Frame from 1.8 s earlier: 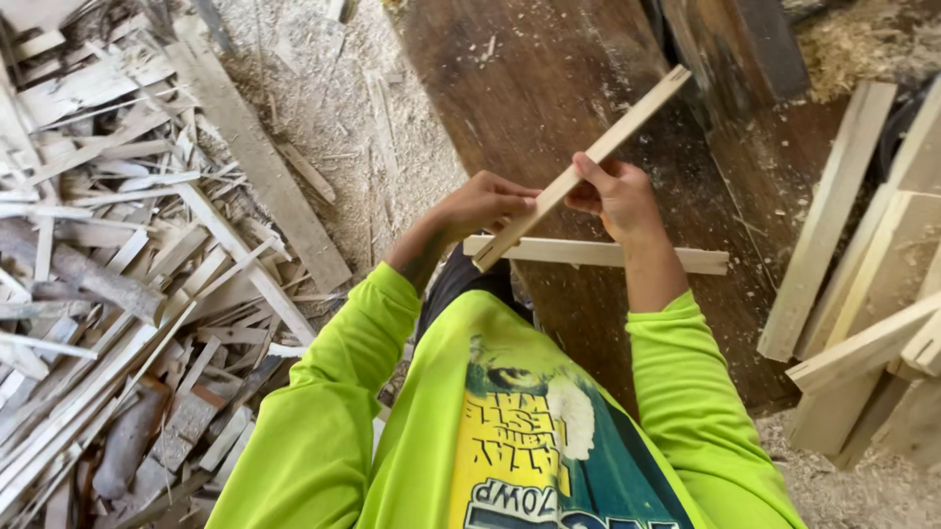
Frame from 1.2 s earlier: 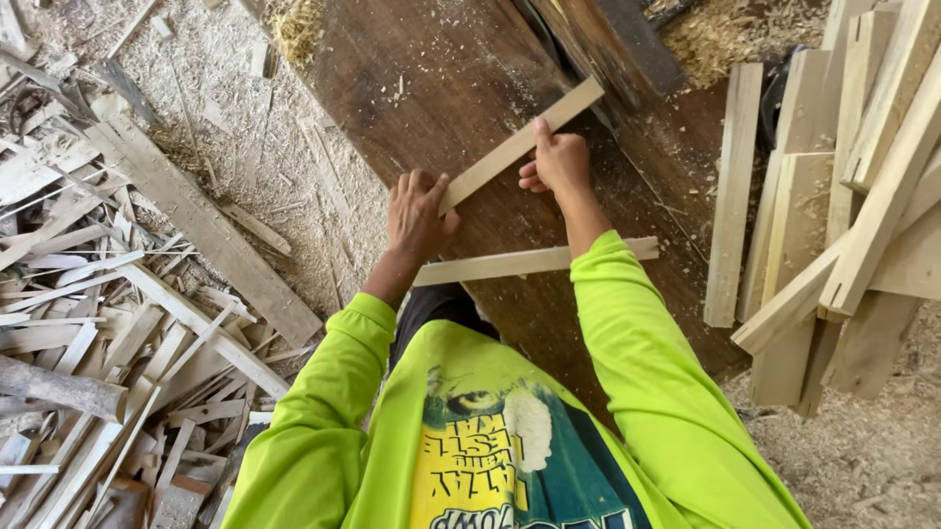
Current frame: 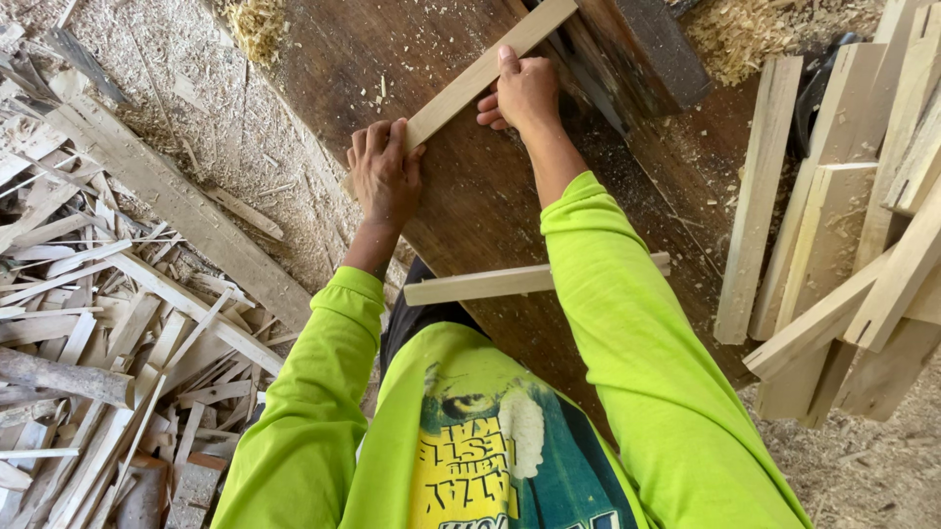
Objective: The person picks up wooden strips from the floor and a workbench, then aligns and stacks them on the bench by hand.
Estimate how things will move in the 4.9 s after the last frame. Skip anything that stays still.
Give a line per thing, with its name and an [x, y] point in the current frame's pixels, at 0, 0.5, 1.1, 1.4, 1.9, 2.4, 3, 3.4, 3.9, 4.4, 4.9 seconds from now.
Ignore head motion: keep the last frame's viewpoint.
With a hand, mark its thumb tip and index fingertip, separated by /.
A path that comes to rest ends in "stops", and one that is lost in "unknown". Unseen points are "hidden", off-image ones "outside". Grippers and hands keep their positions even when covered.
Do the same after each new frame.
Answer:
narrow pale wooden strip: [459, 97] [457, 74] [411, 131] [461, 141] [470, 113] [454, 91] [395, 59] [497, 268] [523, 282] stops
narrow pale wooden strip: [757, 198] [757, 198] [757, 198] [757, 198] [757, 198] [757, 198] [757, 198] [757, 201] [715, 246] [516, 190] [487, 137]
left hand: [421, 144]/[402, 123] [408, 131]/[389, 105] [386, 173]/[355, 124] [433, 182]/[428, 147] [450, 153]/[446, 124] [435, 128]/[430, 99] [378, 107]/[361, 83] [488, 306]/[483, 273] [528, 340]/[523, 283] [437, 270]/[439, 223] [449, 186]/[429, 167]
right hand: [506, 46]/[493, 85] [492, 26]/[480, 69] [406, 133]/[387, 122] [503, 119]/[512, 140] [516, 72]/[505, 101] [497, 42]/[488, 81] [503, 68]/[497, 85] [720, 265]/[773, 252] [653, 331]/[643, 322] [465, 232]/[479, 241] [533, 93]/[521, 118]

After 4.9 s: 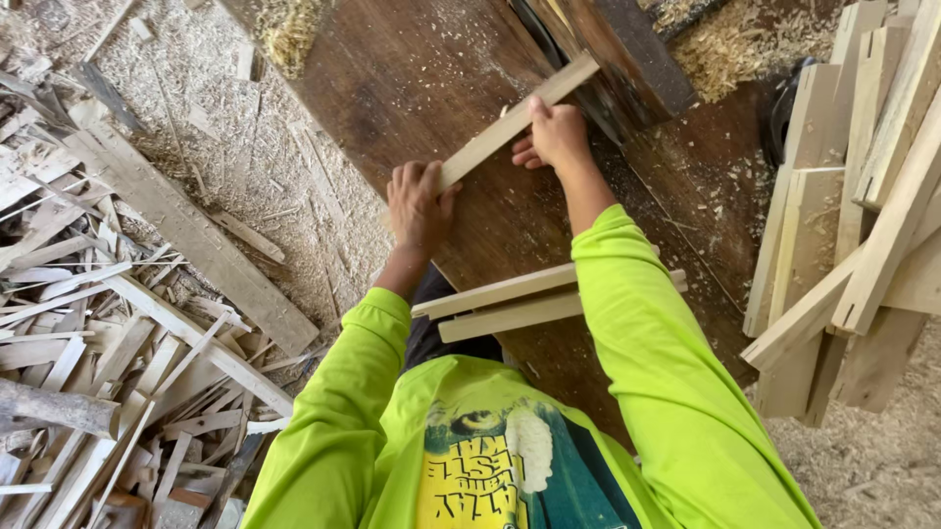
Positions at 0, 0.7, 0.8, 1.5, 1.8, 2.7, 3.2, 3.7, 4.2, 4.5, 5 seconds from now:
narrow pale wooden strip: [493, 141] [469, 97] [465, 95] [430, 128] [470, 157] [464, 102] [422, 59] [549, 276] [554, 284] stops
narrow pale wooden strip: [897, 213] [897, 213] [897, 213] [897, 213] [897, 213] [897, 213] [897, 213] [884, 248] [710, 225] [530, 195] [494, 147]
left hand: [458, 184]/[440, 165] [431, 147]/[414, 131] [427, 145]/[411, 127] [409, 179]/[393, 152] [447, 187]/[440, 154] [447, 132]/[436, 107] [404, 112]/[391, 94] [531, 300]/[527, 274] [632, 283]/[615, 224] [488, 241]/[475, 213] [482, 170]/[474, 141]
right hand: [536, 100]/[524, 124] [506, 56]/[496, 89] [503, 52]/[493, 85] [422, 133]/[414, 118] [513, 126]/[516, 156] [502, 56]/[494, 94] [472, 38]/[469, 83] [839, 267]/[923, 253] [607, 329]/[603, 303] [556, 256]/[551, 239] [536, 102]/[526, 129]

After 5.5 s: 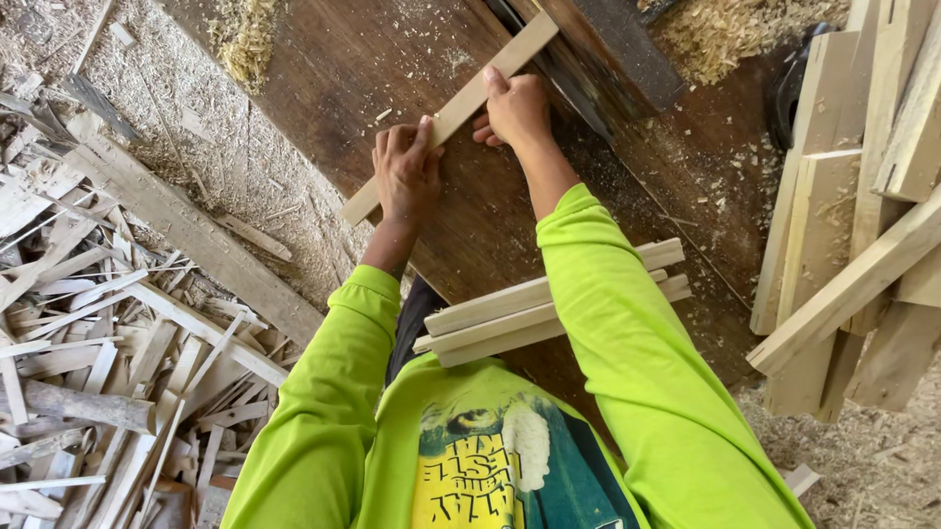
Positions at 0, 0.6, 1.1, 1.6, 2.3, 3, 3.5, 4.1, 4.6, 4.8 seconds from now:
narrow pale wooden strip: [450, 118] [432, 96] [400, 139] [457, 149] [470, 143] [442, 114] [418, 89] [519, 283] [531, 279] [531, 279]
narrow pale wooden strip: [860, 279] [860, 279] [860, 279] [860, 279] [860, 279] [860, 279] [860, 279] [908, 263] [651, 261] [532, 219]
left hand: [438, 145]/[428, 119] [421, 126]/[409, 98] [383, 178]/[382, 176] [443, 187]/[431, 160] [453, 175]/[441, 149] [427, 143]/[414, 118] [404, 119]/[388, 93] [509, 304]/[502, 282] [555, 370]/[553, 316] [490, 312]/[473, 263]
right hand: [490, 68]/[483, 100] [470, 43]/[467, 81] [372, 136]/[367, 128] [504, 114]/[502, 153] [508, 106]/[496, 133] [481, 70]/[472, 101] [451, 37]/[444, 73] [821, 283]/[907, 295] [563, 324]/[579, 303] [474, 278]/[491, 266]

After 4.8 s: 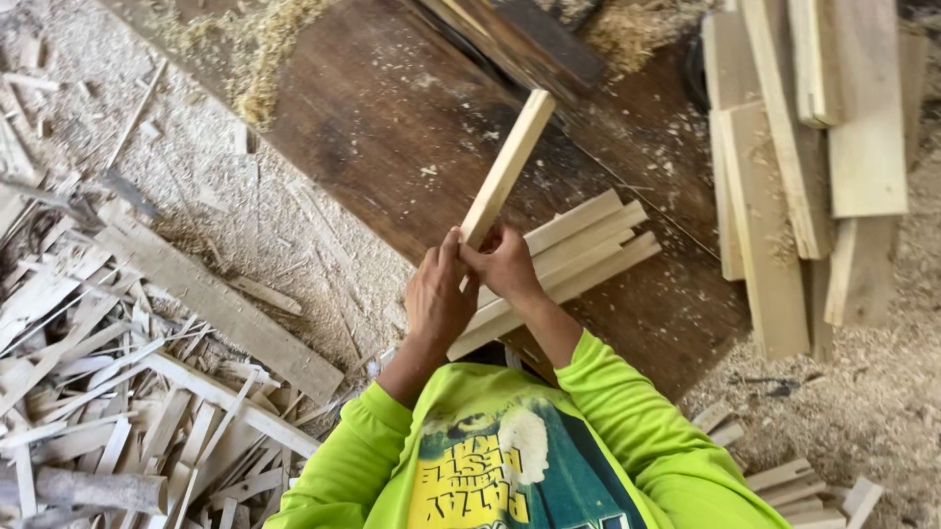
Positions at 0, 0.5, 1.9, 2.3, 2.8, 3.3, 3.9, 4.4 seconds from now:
narrow pale wooden strip: [498, 184] [444, 149] [400, 98] [396, 169] [444, 144] [427, 128] [399, 105] [475, 225]
left hand: [475, 275]/[453, 231] [422, 191]/[404, 167] [382, 149]/[364, 133] [385, 203]/[366, 178] [423, 180]/[413, 159] [407, 164]/[395, 143] [381, 143]/[369, 119] [454, 245]/[449, 233]
right hand: [455, 243]/[471, 237] [478, 100]/[474, 129] [410, 55]/[419, 85] [389, 176]/[369, 169] [479, 98]/[477, 123] [457, 81]/[455, 107] [428, 50]/[428, 81] [787, 89]/[817, 76]

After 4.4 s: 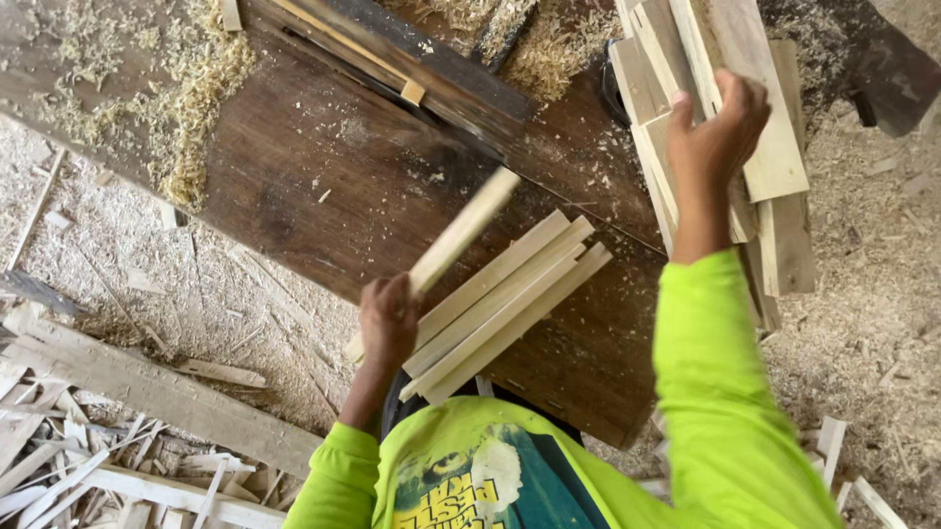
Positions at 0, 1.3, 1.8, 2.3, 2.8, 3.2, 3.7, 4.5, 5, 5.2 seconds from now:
narrow pale wooden strip: [434, 264] [478, 281] stops
short wide wooden board: [701, 51] [429, 313] [419, 336] [424, 234] [386, 178] [375, 166] [370, 167] [350, 153] [319, 138] [274, 132]
left hand: [417, 289]/[410, 278] [412, 321]/[437, 327] [443, 352]/[443, 343] [433, 274]/[395, 242] [402, 215]/[366, 189] [390, 207]/[352, 182] [385, 205]/[348, 181] [367, 193]/[329, 169] [340, 181]/[301, 155] [317, 186]/[273, 173]
right hand: [691, 94]/[713, 79] [427, 421]/[440, 388] [425, 432]/[435, 411] [446, 209]/[459, 229] [423, 146]/[426, 169] [406, 137]/[408, 161] [402, 137]/[405, 162] [381, 124]/[386, 154] [358, 108]/[365, 137] [289, 136]/[320, 143]

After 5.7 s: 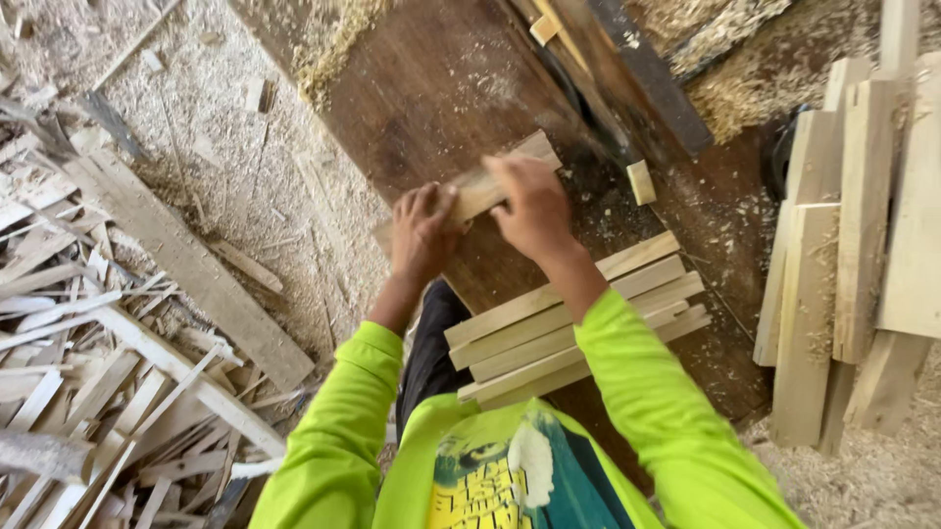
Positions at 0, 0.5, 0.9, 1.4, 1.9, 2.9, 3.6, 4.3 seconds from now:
short wide wooden board: [468, 195] [528, 156] [516, 133] [476, 83] [373, 131] [575, 325] [589, 363] [589, 363]
long wide slotted wooden board: [863, 220] [863, 220] [863, 220] [863, 220] [863, 220] [864, 180] [908, 199] [519, 230]
left hand: [463, 226]/[454, 184] [526, 186]/[515, 154] [512, 164]/[499, 133] [476, 117]/[464, 82] [385, 162]/[364, 145] [551, 342]/[537, 299] [577, 355]/[559, 301] [483, 284]/[479, 241]
right hand: [501, 199]/[493, 167] [562, 137]/[546, 165] [545, 115]/[530, 147] [507, 59]/[495, 94] [605, 232]/[604, 240] [834, 257]/[883, 249] [867, 209]/[917, 207] [574, 205]/[564, 240]

